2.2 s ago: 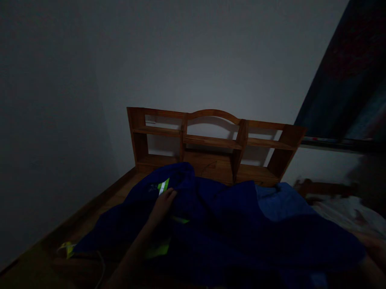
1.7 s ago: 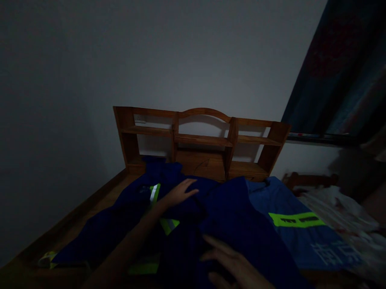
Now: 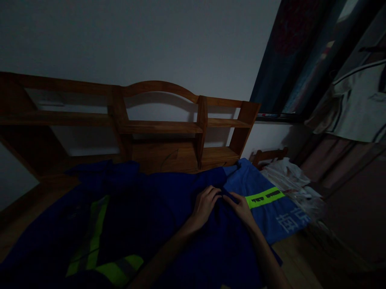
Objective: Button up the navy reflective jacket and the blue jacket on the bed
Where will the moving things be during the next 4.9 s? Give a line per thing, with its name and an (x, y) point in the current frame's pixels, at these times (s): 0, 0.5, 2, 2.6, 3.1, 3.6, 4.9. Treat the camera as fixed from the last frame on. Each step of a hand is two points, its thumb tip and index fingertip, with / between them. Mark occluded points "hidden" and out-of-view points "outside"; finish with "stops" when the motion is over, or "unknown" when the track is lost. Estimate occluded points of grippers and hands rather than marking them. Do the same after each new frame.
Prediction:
navy reflective jacket: (166, 225) (166, 227) (166, 227) (166, 224) (161, 208) (159, 205) (155, 224)
left hand: (220, 196)/(222, 192) (219, 197)/(222, 196) (220, 200)/(223, 196) (219, 200)/(222, 198) (219, 198)/(223, 198) (220, 201)/(223, 198) (221, 203)/(221, 200)

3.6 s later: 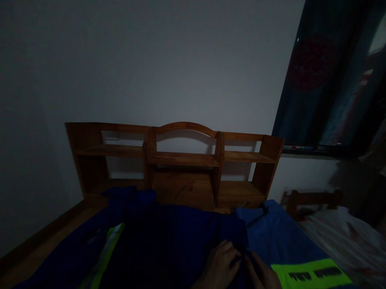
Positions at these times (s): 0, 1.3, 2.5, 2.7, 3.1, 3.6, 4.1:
navy reflective jacket: (166, 249) (157, 277) outside outside outside outside outside
left hand: (238, 263)/(243, 259) (239, 269)/(239, 264) (234, 266)/(236, 262) (226, 254)/(229, 250) (212, 236)/(204, 216) (222, 281)/(226, 263) (231, 262)/(234, 259)
right hand: (249, 265)/(245, 256) (244, 266)/(244, 257) (246, 271)/(242, 267) (248, 268)/(245, 267) (277, 252)/(272, 248) (248, 266)/(244, 258) (237, 259)/(238, 248)

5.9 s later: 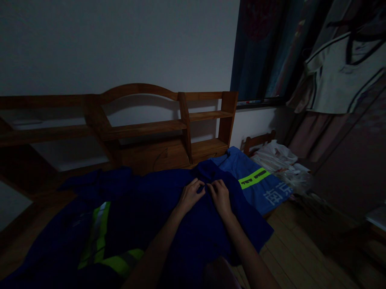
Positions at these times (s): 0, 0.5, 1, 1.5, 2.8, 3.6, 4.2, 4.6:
left hand: (204, 189)/(206, 187) (204, 190)/(206, 188) (203, 189)/(208, 186) (204, 190)/(208, 187) (173, 206)/(181, 199) (175, 196)/(180, 194) stops
right hand: (211, 185)/(211, 186) (210, 189)/(205, 185) (209, 189)/(205, 180) (212, 193)/(207, 180) (185, 195)/(180, 199) (182, 192)/(181, 194) stops

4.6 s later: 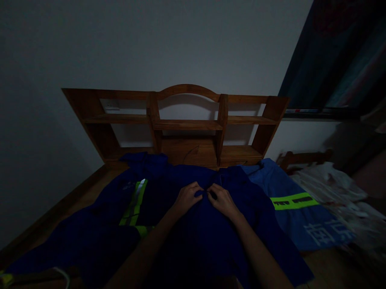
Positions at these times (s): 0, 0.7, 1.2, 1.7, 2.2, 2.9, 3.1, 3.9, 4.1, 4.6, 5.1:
navy reflective jacket: (186, 218) (184, 220) (185, 221) (185, 222) (185, 222) (184, 222) (184, 222) (180, 220) (179, 218) (179, 213) (179, 215)
left hand: (202, 195)/(205, 191) (202, 196)/(207, 189) (202, 196)/(206, 191) (202, 195)/(205, 191) (204, 194)/(207, 192) (202, 191)/(203, 194) (202, 190)/(203, 193) (173, 204)/(174, 200) (174, 201)/(174, 201) (172, 200)/(176, 198) (170, 197)/(174, 194)
right hand: (211, 194)/(207, 193) (209, 191)/(207, 192) (209, 191)/(208, 192) (208, 191)/(208, 192) (210, 190)/(210, 192) (209, 191)/(208, 193) (208, 191)/(208, 192) (213, 187)/(210, 187) (209, 185)/(204, 176) (177, 200)/(175, 196) (183, 194)/(180, 192)

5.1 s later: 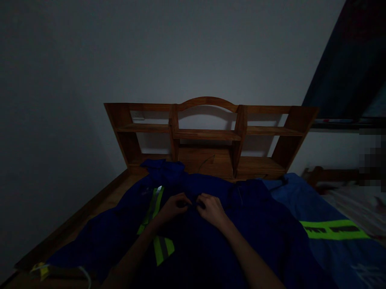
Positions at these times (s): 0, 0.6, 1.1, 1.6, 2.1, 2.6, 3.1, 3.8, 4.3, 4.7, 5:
navy reflective jacket: (196, 229) (196, 230) (196, 231) (206, 227) stops
left hand: (188, 207)/(192, 205) (191, 210)/(195, 204) (189, 203)/(191, 191) (192, 205)/(194, 198) (190, 201)/(192, 200) (189, 199)/(187, 196) (188, 201)/(192, 196) stops
right hand: (200, 206)/(198, 204) (202, 200)/(200, 200) (206, 195)/(203, 195) (230, 183)/(225, 180) (199, 205)/(193, 196) (201, 198)/(198, 197) (199, 202)/(197, 201) stops

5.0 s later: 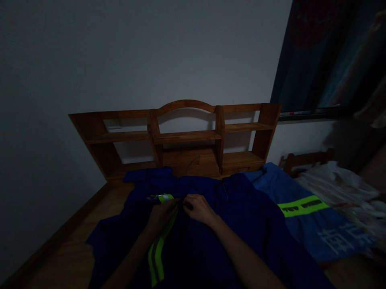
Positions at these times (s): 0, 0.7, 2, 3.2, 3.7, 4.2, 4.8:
navy reflective jacket: (193, 230) (192, 230) (191, 234) (173, 281) hidden (110, 175) (115, 211)
left hand: (176, 206)/(179, 199) (176, 205)/(180, 201) (140, 195)/(146, 193) outside/(129, 279) unknown
right hand: (186, 206)/(183, 206) (187, 201)/(184, 200) (192, 219)/(191, 191) (181, 218)/(179, 212) unknown

